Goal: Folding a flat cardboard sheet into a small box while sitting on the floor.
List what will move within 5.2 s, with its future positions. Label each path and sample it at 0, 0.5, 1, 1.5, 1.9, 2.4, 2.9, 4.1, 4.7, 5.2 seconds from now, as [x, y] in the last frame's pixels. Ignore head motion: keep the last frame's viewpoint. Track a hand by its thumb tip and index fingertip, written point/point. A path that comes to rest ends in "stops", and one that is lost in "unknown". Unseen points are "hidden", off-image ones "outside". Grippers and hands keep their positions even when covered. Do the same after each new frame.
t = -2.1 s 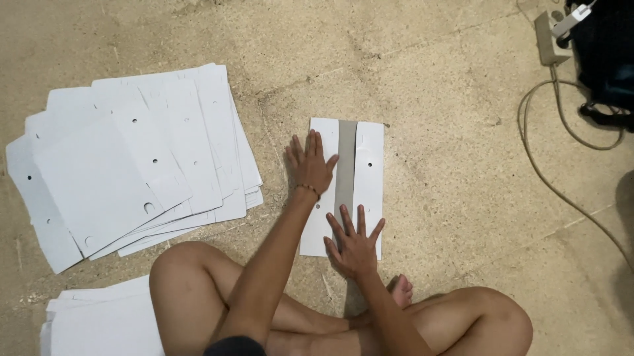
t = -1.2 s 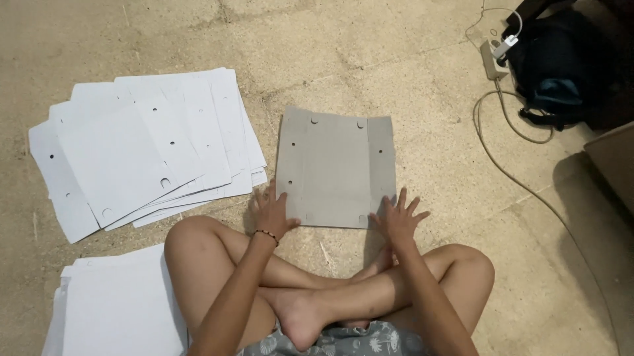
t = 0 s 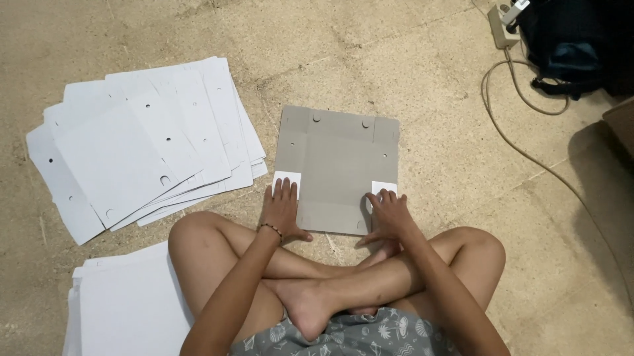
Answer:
grey and white cardboard box blank: [336, 171] [336, 165] [336, 165] [338, 163] [356, 171] [334, 165] [335, 164] [337, 171] [337, 158] [337, 158]
left hand: [316, 243]/[295, 187] [309, 187]/[287, 182] [334, 197]/[299, 191] [309, 191]/[298, 178] [329, 195]/[335, 173] [317, 238]/[321, 193] [294, 202]/[295, 192] [316, 235]/[306, 184] [316, 185]/[295, 177] [318, 179]/[301, 184]
right hand: [360, 244]/[366, 195] [359, 193]/[378, 191] [337, 198]/[373, 196] [352, 203]/[380, 199] [372, 191]/[374, 190] [354, 200]/[358, 182] [398, 203]/[388, 186] [388, 192]/[387, 169] [364, 196]/[381, 188] [357, 181]/[372, 189]

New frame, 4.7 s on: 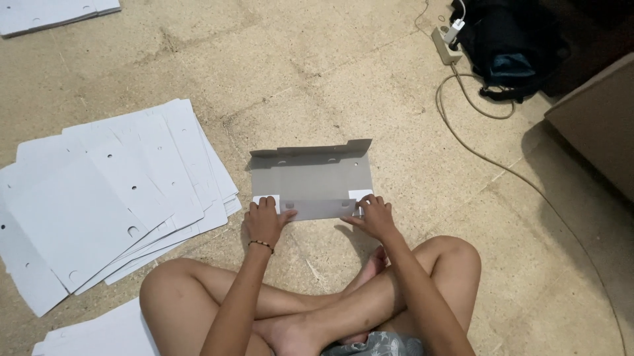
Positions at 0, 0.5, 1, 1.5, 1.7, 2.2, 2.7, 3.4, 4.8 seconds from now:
grey and white cardboard box blank: [311, 185] [312, 184] [313, 186] [313, 186] [313, 186] [296, 182] [296, 180] [294, 180] [295, 194]
left hand: [294, 213]/[272, 208] [296, 207]/[280, 214] [289, 211]/[272, 218] [288, 209]/[269, 219] [285, 206]/[269, 206] [315, 236]/[307, 224] [252, 234]/[247, 210] [285, 258]/[282, 224] [300, 230]/[276, 215]
right hand: [342, 219]/[358, 208] [333, 205]/[350, 210] [334, 216]/[351, 215] [348, 207]/[371, 204] [346, 212]/[372, 200] [336, 222]/[330, 209] [341, 217]/[348, 198] [313, 248]/[318, 215] [305, 228]/[332, 221]

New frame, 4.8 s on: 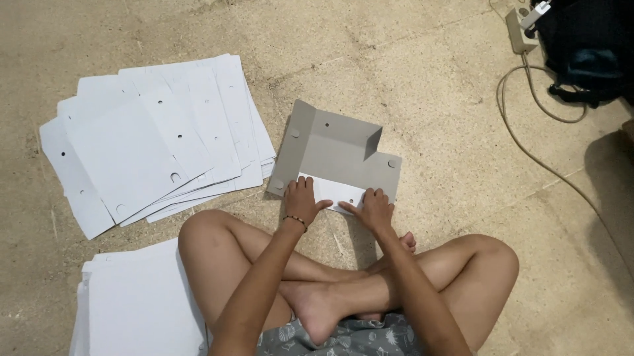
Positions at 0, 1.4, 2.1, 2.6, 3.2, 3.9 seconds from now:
grey and white cardboard box blank: [333, 166] [342, 184] [336, 185] [338, 181] [337, 185] [337, 188]
left hand: [332, 203]/[310, 185] [311, 172]/[323, 159] [309, 177]/[310, 166] [320, 260]/[323, 208] [303, 215]/[313, 203] [318, 212]/[297, 199]
right hand: [339, 202]/[366, 200] [395, 165]/[410, 153] [353, 219]/[370, 213] [366, 243]/[366, 210] [359, 217]/[361, 211] [351, 220]/[376, 211]

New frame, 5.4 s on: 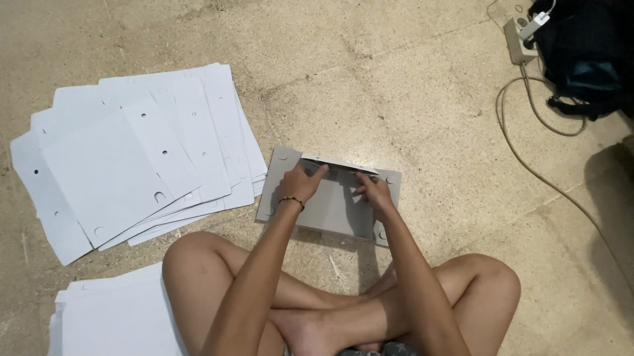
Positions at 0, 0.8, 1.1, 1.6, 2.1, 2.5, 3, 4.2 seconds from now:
grey and white cardboard box blank: [329, 200] [338, 203] [339, 201] [340, 202] [334, 200] [323, 200] [314, 200] [323, 235]
left hand: [326, 170]/[310, 178] [315, 171]/[302, 162] [295, 197]/[271, 188] [310, 211]/[299, 195] [334, 224]/[326, 215] [359, 239]/[352, 229] [358, 238]/[353, 227] [364, 262]/[355, 267]
right hand: [357, 173]/[359, 182] [382, 190]/[396, 183] [397, 210]/[405, 215] [382, 214]/[378, 210] [379, 227]/[378, 230] [373, 237]/[372, 233] [363, 238]/[362, 235] [379, 214]/[383, 216]

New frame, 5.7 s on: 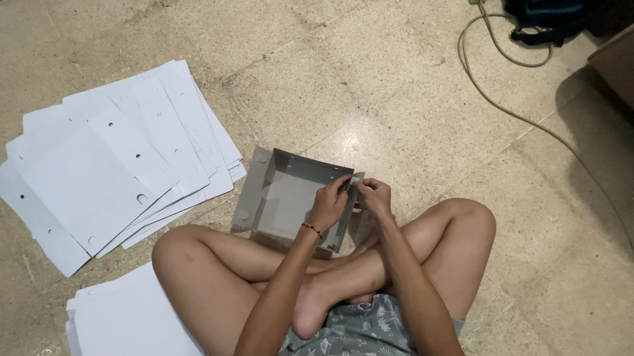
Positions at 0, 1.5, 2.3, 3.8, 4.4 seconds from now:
grey and white cardboard box blank: [299, 203] [340, 168] [315, 180] [295, 175] [291, 186]
left hand: [343, 191]/[350, 176] [298, 188]/[302, 186] [351, 154]/[341, 127] [347, 206]/[336, 186] [340, 214]/[336, 196]
right hand: [354, 182]/[355, 184] [380, 179]/[389, 175] [355, 212]/[348, 213] [346, 194]/[348, 194] [340, 195]/[343, 196]

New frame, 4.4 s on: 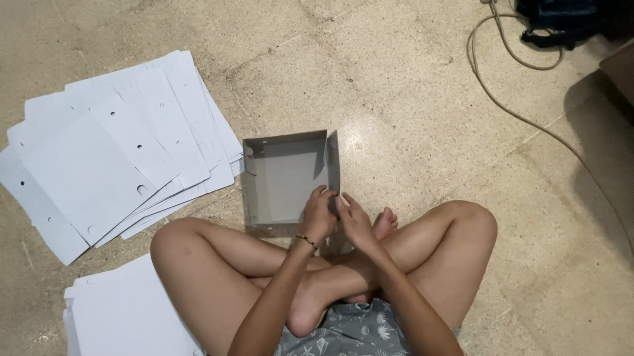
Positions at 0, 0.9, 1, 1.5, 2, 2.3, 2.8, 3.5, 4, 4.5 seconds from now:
grey and white cardboard box blank: [289, 183] [304, 200] [304, 201] [302, 203] [296, 202] [303, 188] [308, 173] [320, 179] stops
white creased cardboard sheet: [127, 316] [127, 316] [127, 316] [127, 316] [127, 316] [127, 316] [127, 316] [127, 316] [138, 341] outside
left hand: [338, 213]/[335, 195] [333, 186]/[339, 173] [334, 187]/[340, 172] [335, 192]/[342, 175] [349, 194]/[348, 176] [345, 204]/[359, 192] [322, 216]/[323, 216] outside outside outside
right hand: [338, 194]/[341, 195] [353, 178]/[349, 177] [351, 179]/[348, 178] [345, 177]/[346, 179] [350, 182]/[345, 183] [366, 179]/[374, 177] [338, 189]/[364, 176] [317, 167]/[326, 152] [112, 353]/[111, 307] [95, 338]/[97, 287]

